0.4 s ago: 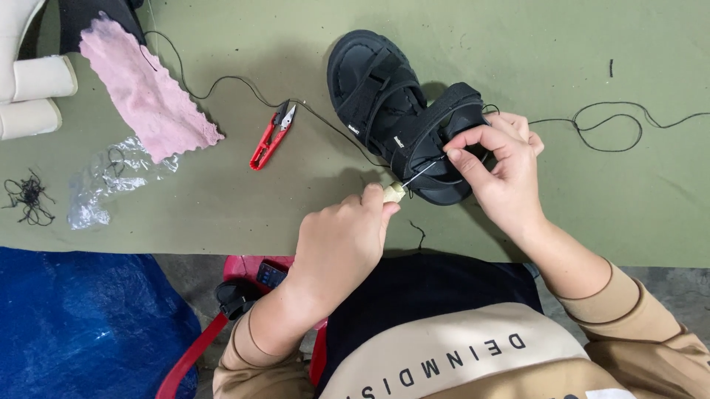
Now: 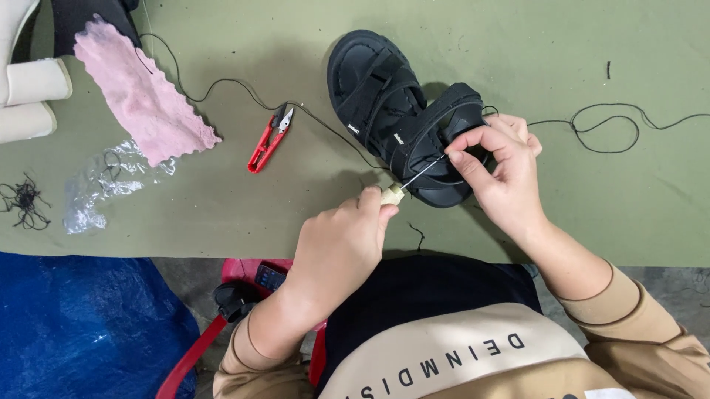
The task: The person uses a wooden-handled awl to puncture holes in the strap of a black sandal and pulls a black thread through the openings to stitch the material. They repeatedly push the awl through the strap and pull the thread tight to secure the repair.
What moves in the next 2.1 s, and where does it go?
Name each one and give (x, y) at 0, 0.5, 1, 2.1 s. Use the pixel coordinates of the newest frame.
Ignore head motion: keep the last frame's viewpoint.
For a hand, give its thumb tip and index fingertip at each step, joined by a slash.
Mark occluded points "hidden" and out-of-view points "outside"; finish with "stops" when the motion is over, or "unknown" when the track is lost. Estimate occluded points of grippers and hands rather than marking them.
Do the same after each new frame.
wooden-handled awl: (395, 193) (398, 190) (393, 181) (381, 152)
left hand: (389, 211)/(369, 198) (392, 205)/(372, 191) (387, 195)/(379, 183) (354, 161)/(386, 174)

